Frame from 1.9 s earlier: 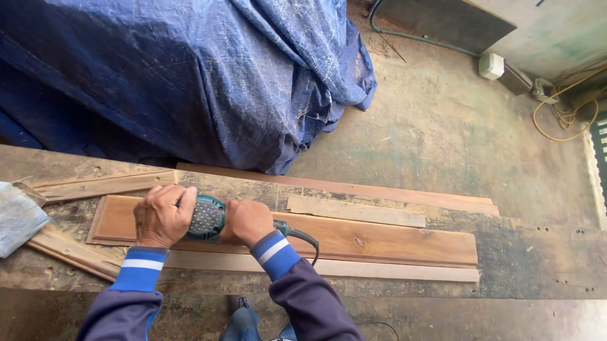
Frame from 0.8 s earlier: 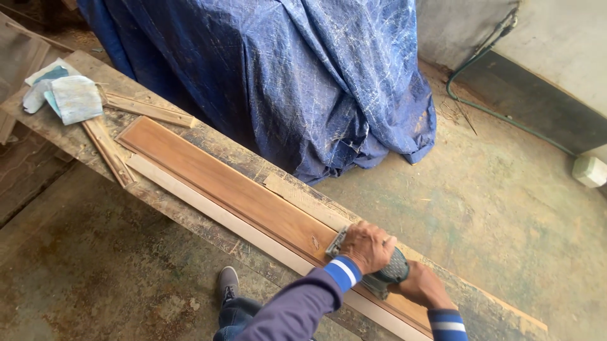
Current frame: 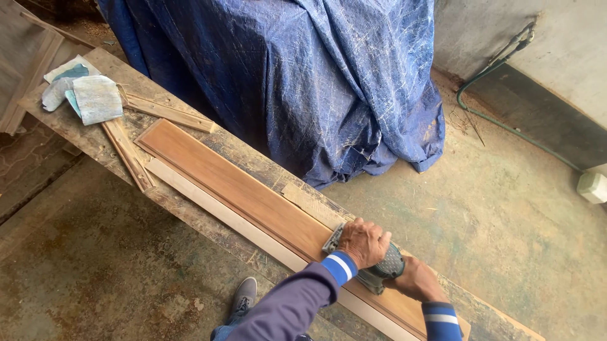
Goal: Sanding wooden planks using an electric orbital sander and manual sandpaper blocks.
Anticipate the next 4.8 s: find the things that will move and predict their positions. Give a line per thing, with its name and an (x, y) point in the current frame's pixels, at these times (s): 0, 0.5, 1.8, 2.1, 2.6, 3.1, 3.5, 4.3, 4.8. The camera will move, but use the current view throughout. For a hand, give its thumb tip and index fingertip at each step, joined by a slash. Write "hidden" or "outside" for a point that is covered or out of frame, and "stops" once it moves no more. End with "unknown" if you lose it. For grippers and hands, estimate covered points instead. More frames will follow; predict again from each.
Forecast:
teal electric orbital sander: (381, 264) (329, 231) (355, 261) (317, 240) (293, 222) (348, 251) (404, 299) outside (417, 313)
left hand: (389, 233)/(376, 238) (328, 199)/(319, 208) (357, 232)/(347, 236) (316, 208)/(309, 214) (291, 189)/(285, 197) (353, 219)/(344, 224) (420, 275)/(402, 268) (482, 334)/(461, 318) (427, 296)/(410, 286)
right hand: (387, 285)/(396, 273) (332, 251)/(343, 238) (357, 281)/(369, 269) (321, 257)/(333, 245) (298, 239)/(311, 228) (352, 271)/(362, 260) (406, 316)/(415, 308) outside (414, 326)/(426, 313)

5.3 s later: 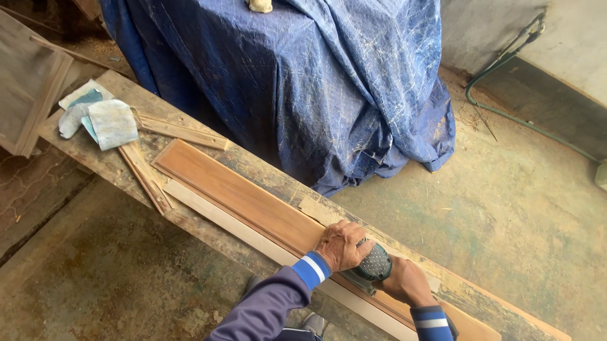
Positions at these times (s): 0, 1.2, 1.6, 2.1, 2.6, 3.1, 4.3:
teal electric orbital sander: (370, 264) (364, 273) (435, 320) outside outside (475, 325) (420, 296)
left hand: (373, 244)/(360, 240) (373, 247)/(364, 247) (445, 291)/(434, 290) outside/(521, 338) (541, 334)/(518, 322) (486, 301)/(469, 298) (418, 260)/(409, 264)
right hand: (375, 285)/(384, 270) (374, 296)/(374, 290) (441, 337)/(444, 329) outside outside outside/(482, 321) (425, 318)/(432, 303)

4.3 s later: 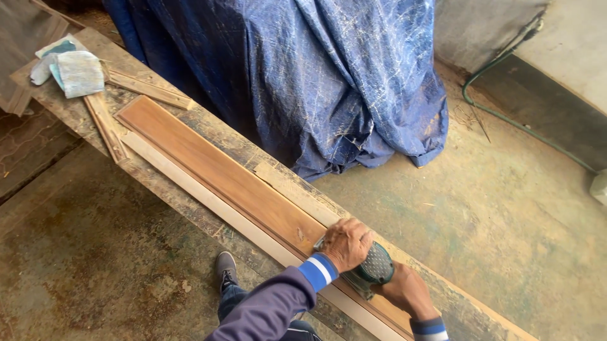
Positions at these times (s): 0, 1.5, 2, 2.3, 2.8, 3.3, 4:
folded white and blue sandpaper: (80, 74) (80, 74) (80, 74) (80, 74) (80, 74) (63, 115) (23, 107)
folded brown sandpaper: (105, 71) hidden hidden hidden hidden hidden (82, 120)
left hand: (372, 232)/(365, 236) (303, 272)/(302, 276) unknown

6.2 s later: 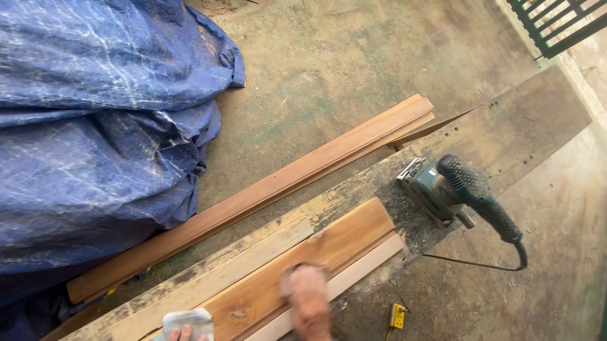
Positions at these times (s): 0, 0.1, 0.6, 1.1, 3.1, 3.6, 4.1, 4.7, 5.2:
folded white and blue sandpaper: (188, 327) (223, 301) (341, 237) (367, 212) hidden hidden (223, 290) (319, 237) (314, 248)
folded brown sandpaper: (302, 278) (307, 268) (398, 235) (422, 251) (364, 203) (322, 239) (309, 253) (360, 247) (392, 277)
left hand: (207, 321)/(212, 312) (231, 311)/(239, 304) (340, 271)/(352, 243) (365, 245)/(378, 218) unknown
right hand: (316, 277)/(318, 261) (302, 280)/(301, 261) (397, 248)/(400, 234) (423, 262)/(426, 248) (350, 216)/(352, 201) (313, 247)/(314, 232) (302, 262)/(303, 245) (360, 260)/(362, 246) (395, 287)/(398, 281)

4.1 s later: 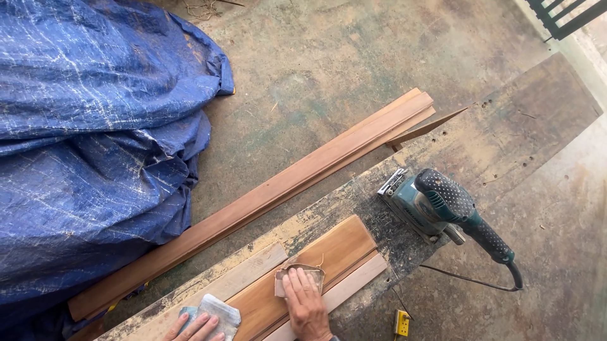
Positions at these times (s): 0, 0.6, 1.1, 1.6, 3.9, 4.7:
folded white and blue sandpaper: (213, 318) (307, 262) (300, 275) (307, 263) (219, 336) (332, 263)
folded brown sandpaper: (298, 279) (353, 270) (390, 298) (392, 264) (342, 252) (411, 327)
left hand: outside/(222, 331) (307, 295)/(319, 265) (303, 304)/(318, 276) (303, 298)/(316, 269) outside/(247, 334) (333, 290)/(348, 264)
right hand: (291, 288)/(291, 271) (353, 284)/(355, 268) (393, 310)/(396, 303) (388, 277)/(393, 263) (330, 260)/(333, 245) (425, 328)/(427, 312)

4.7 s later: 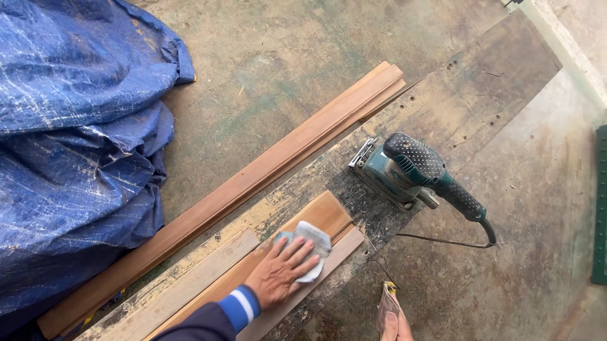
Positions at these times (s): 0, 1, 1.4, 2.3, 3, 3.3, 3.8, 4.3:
folded white and blue sandpaper: (305, 250) outside outside outside outside outside outside (197, 332)
folded brown sandpaper: (388, 305) outside (252, 298) (167, 335) (228, 288) outside (288, 265) (301, 259)
left hand: (309, 277)/(322, 250) outside outside outside outside outside outside outside/(205, 336)
right hand: (402, 304)/(403, 288) outside (229, 309)/(234, 296) outside/(155, 335) (201, 306)/(203, 284) outside (275, 277)/(282, 259) (291, 270)/(292, 253)

